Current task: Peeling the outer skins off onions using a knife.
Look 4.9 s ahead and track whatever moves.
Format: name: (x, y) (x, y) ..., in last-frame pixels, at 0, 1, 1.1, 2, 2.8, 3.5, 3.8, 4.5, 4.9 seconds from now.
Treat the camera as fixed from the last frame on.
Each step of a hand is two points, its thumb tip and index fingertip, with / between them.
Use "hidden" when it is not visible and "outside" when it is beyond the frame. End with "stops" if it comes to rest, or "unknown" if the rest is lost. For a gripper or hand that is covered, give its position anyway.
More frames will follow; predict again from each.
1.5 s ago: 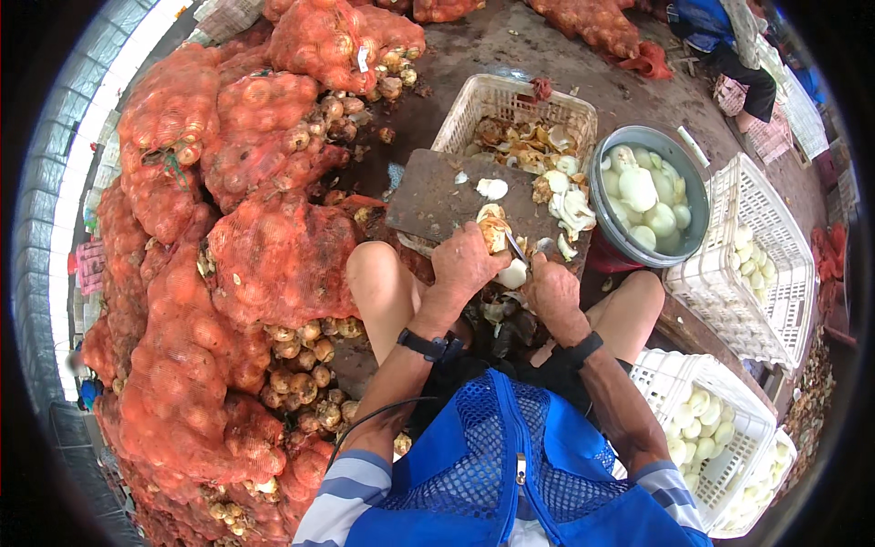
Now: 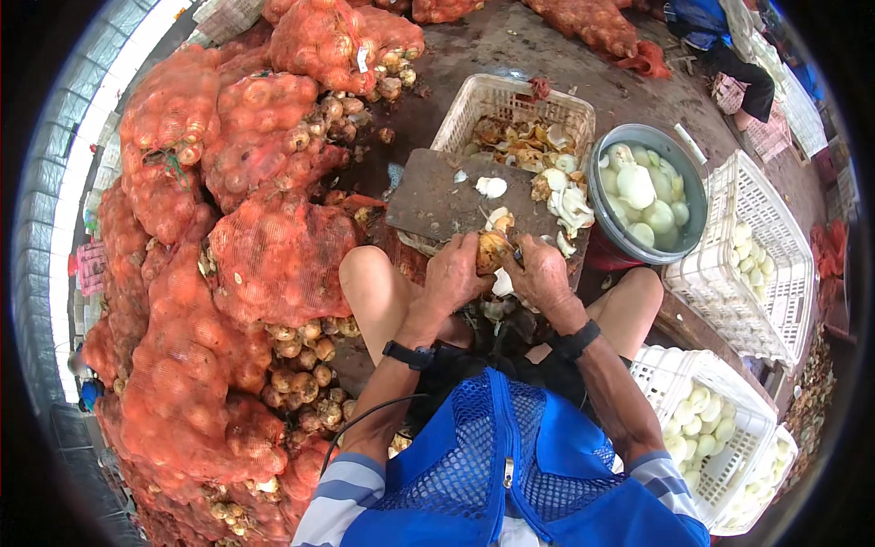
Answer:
small metal knife: (518, 254) (552, 214) (550, 212) (524, 266) (556, 246) (517, 209) (524, 204) (513, 262) (515, 259)
left hand: (489, 278)/(477, 239) (492, 276)/(489, 231) (496, 276)/(492, 228) (508, 257)/(488, 220) (492, 272)/(476, 232) (489, 277)/(479, 232) (491, 269)/(477, 229) (494, 255)/(472, 217) (497, 258)/(475, 223)
right hand: (505, 255)/(518, 247) (529, 236)/(525, 230) (526, 238)/(521, 232) (518, 283)/(531, 276) (540, 265)/(548, 266) (506, 233)/(512, 227) (509, 224)/(515, 222) (510, 279)/(527, 276) (513, 271)/(527, 273)

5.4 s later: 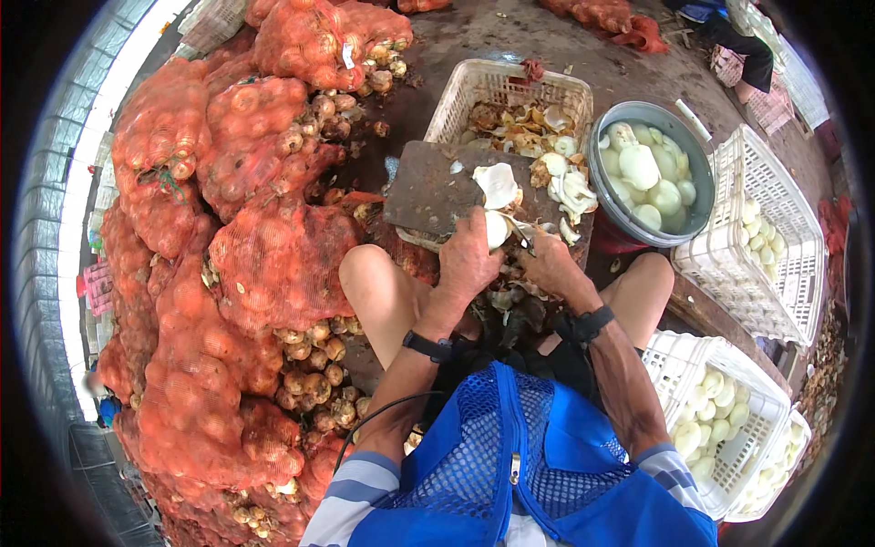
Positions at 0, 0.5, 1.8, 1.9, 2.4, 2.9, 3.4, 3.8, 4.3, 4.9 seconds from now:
large onion: (494, 230) (485, 231) (483, 257) (482, 257) (474, 256) (472, 268) (477, 271) (491, 281) stops
small metal knife: (518, 234) (527, 238) (514, 276) (513, 276) (507, 264) (509, 268) (517, 259) (524, 257) hidden hidden
left hand: (496, 252)/(479, 207) (486, 253)/(478, 210) (464, 235)/(476, 227) (464, 234)/(474, 227) (482, 259)/(464, 230) (481, 277)/(465, 240) (474, 267)/(476, 246) (483, 266)/(493, 251) (491, 265)/(496, 253) (496, 268)/(496, 253)
right hand: (518, 256)/(526, 249) (519, 252)/(515, 237) (502, 285)/(516, 273) (501, 285)/(516, 275) (509, 277)/(524, 276) (506, 289)/(514, 291) (507, 277)/(505, 261) (513, 261)/(521, 259) (505, 261)/(515, 242) (506, 257)/(518, 255)

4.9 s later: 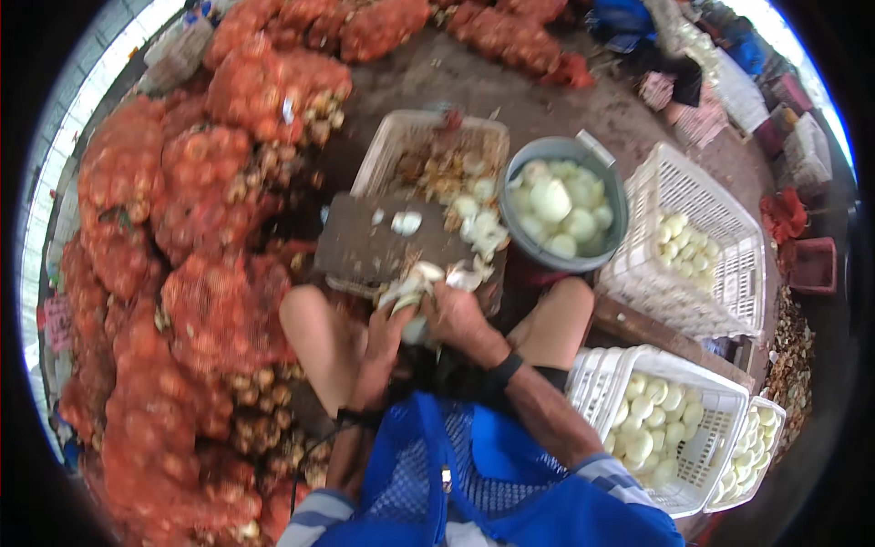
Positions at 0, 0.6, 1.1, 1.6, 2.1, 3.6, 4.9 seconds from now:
large onion: (414, 325) (415, 316) (400, 309) (400, 310) (399, 311) (390, 313) (391, 302)
small metal knife: hidden (450, 273) (431, 313) (441, 296) (432, 307) (460, 204) (428, 292)
left hand: (413, 310)/(414, 297) (403, 305)/(409, 289) (392, 294)/(394, 285) (404, 307)/(389, 288) (408, 310)/(384, 287) (370, 310)/(381, 291) (417, 335)/(364, 266)
right hand: (423, 299)/(435, 297) (436, 285)/(445, 288) (428, 326)/(435, 317) (440, 311)/(452, 311) (432, 323)/(442, 319) (446, 223)/(457, 229) (433, 308)/(434, 307)

